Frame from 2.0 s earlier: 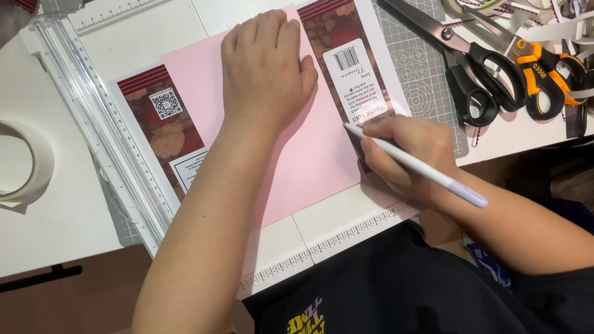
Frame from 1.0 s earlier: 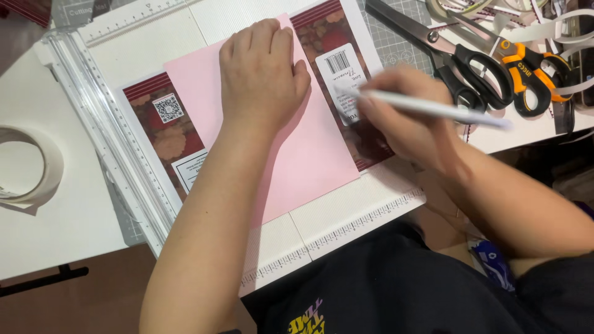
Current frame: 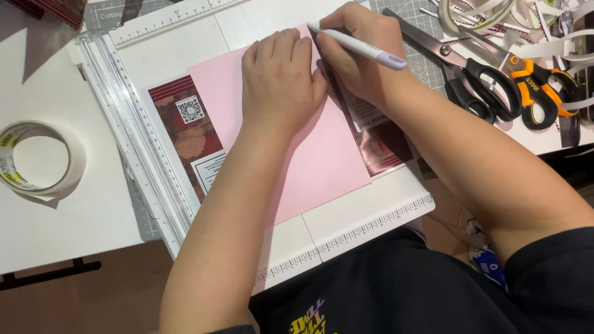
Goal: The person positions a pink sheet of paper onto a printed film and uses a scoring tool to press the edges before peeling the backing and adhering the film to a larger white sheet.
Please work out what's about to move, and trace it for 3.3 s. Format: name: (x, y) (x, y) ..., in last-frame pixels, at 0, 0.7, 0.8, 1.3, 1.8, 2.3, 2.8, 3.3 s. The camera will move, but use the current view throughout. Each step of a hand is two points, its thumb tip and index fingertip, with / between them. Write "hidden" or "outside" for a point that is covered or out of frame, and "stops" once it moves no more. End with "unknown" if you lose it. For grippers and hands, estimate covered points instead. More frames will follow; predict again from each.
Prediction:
pink paper sheet: (297, 139) (301, 135) (298, 138) (296, 138) (282, 120) (321, 130) (410, 145) (499, 160)
glossy red printed wrapper sheet: (190, 135) (190, 135) (190, 135) (359, 94) (357, 95) (379, 96) (347, 120) (336, 111)
white and lilac scoring pen: (357, 46) (483, 192) (511, 177) (435, 151) (441, 150) (564, 143) outside (547, 124)
left hand: (314, 70)/(305, 52) (316, 70)/(309, 46) (315, 69)/(310, 46) (309, 64)/(310, 54) (365, 141)/(334, 128) (366, 177)/(381, 147) (302, 154)/(255, 70) (293, 124)/(267, 82)
right hand: (326, 38)/(323, 35) (419, 192)/(419, 196) (434, 179)/(433, 181) (409, 137)/(417, 118) (414, 133)/(419, 117) (485, 112)/(490, 99) outside/(522, 61) (468, 117)/(469, 101)

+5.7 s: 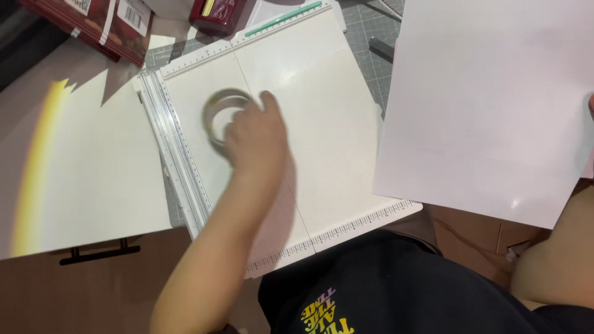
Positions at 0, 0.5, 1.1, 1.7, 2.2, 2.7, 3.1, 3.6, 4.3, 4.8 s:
pink paper sheet: hidden hidden (556, 62) (428, 90) (427, 125) (514, 23) (483, 26) (466, 35) stops
glossy red printed wrapper sheet: hidden hidden (448, 101) (344, 106) (345, 113) (325, 104) (338, 119) (332, 123) (320, 129) (308, 123)
white and lilac scoring pen: hidden hidden (564, 89) (466, 124) (485, 100) outside (523, 49) (471, 78) stops
roll of white tape: (232, 121) (133, 160) stops
white scoring board with trimmer: (288, 144) (282, 149) (201, 188) (141, 191) stops
left hand: (259, 125)/(256, 96) (398, 116)/(385, 116) (307, 159)/(295, 163) (274, 124)/(249, 102) (280, 86)/(280, 72) (266, 61)/(272, 45) (307, 44)/(321, 39) (320, 56)/(326, 36) (316, 97)/(309, 58) (352, 133)/(353, 102)

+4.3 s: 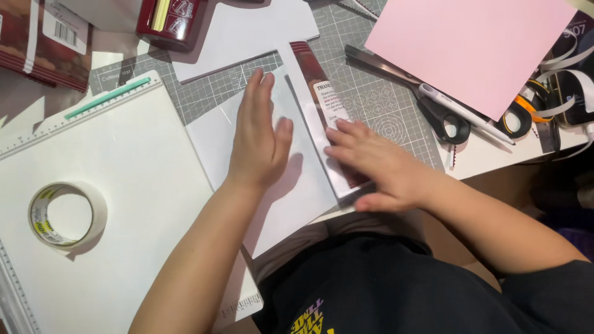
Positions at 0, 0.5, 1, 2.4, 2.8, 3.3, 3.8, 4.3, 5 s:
glossy red printed wrapper sheet: (297, 158) (284, 149) (287, 144) (287, 143) (287, 144) (286, 144) (285, 147) stops
left hand: (289, 121)/(278, 77) (334, 156)/(331, 120) (336, 160)/(343, 118) (322, 144)/(323, 125) (325, 148)/(346, 125) (326, 148)/(338, 130) (323, 148)/(332, 108) (332, 157)/(335, 120) (322, 151)/(321, 128)
right hand: (360, 212)/(328, 149) (361, 153)/(354, 143) (352, 154)/(361, 126) (357, 146)/(369, 140) (352, 154)/(353, 138) (354, 142)/(366, 138) (337, 127)/(373, 128) (374, 175)/(410, 161) (318, 80)/(347, 88)

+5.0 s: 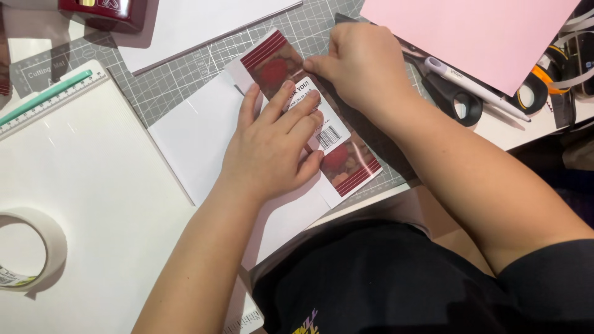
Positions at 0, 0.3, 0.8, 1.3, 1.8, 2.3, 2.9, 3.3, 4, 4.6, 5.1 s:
glossy red printed wrapper sheet: (269, 144) (268, 141) (265, 141) (268, 148) (272, 155) (280, 138) (271, 165) (268, 142) (295, 122) (299, 126) (304, 129)
left hand: (318, 148)/(315, 121) (317, 147)/(315, 122) (313, 146)/(313, 122) (317, 146)/(315, 111) (246, 105)/(239, 75) (251, 118)/(227, 87) (216, 181)/(125, 130) (192, 137)/(127, 103) (310, 174)/(294, 127) (289, 166)/(272, 125) (258, 127)/(239, 84)
right hand: (307, 60)/(342, 68) (291, 38)/(327, 43) (289, 36)/(331, 42) (361, 143)/(403, 146) (353, 157)/(365, 122) (354, 131)/(358, 138) (354, 150)/(363, 107) (299, 175)/(279, 127) (314, 139)/(293, 124) (285, 76)/(266, 33) (289, 79)/(275, 68)

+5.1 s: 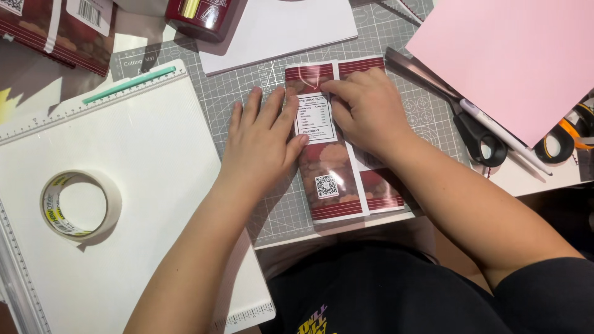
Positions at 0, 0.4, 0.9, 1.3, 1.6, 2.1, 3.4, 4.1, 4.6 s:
left hand: (304, 135)/(294, 97) (298, 121)/(293, 90) (292, 103)/(275, 54) (284, 69)/(265, 37) (287, 77)/(273, 39) (296, 104)/(303, 81) (293, 91)/(270, 42) (314, 158)/(307, 121) (318, 156)/(308, 119)
right hand: (337, 98)/(327, 88) (340, 97)/(329, 87) (335, 99)/(325, 87) (334, 100)/(327, 89) (335, 99)/(330, 86) (332, 109)/(332, 91) (331, 110)/(332, 92) (338, 143)/(332, 93) (333, 156)/(332, 88)

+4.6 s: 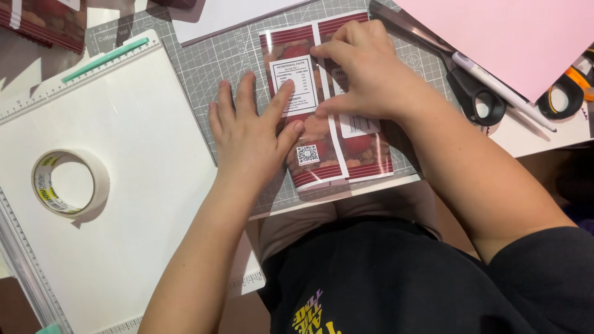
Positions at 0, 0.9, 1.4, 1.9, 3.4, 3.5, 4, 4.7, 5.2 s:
left hand: (300, 122)/(288, 83) (303, 125)/(289, 83) (304, 126)/(289, 82) (275, 91)/(273, 53) (269, 78)/(268, 41) (268, 59)/(263, 23) (256, 22)/outside (298, 126)/(293, 82) (318, 226)/(298, 181)
right hand: (317, 122)/(313, 49) (314, 126)/(305, 57) (315, 125)/(305, 59) (318, 123)/(305, 57) (318, 123)/(306, 56) (319, 123)/(307, 56) (319, 121)/(307, 53) (315, 99)/(306, 70) (296, 140)/(294, 86)

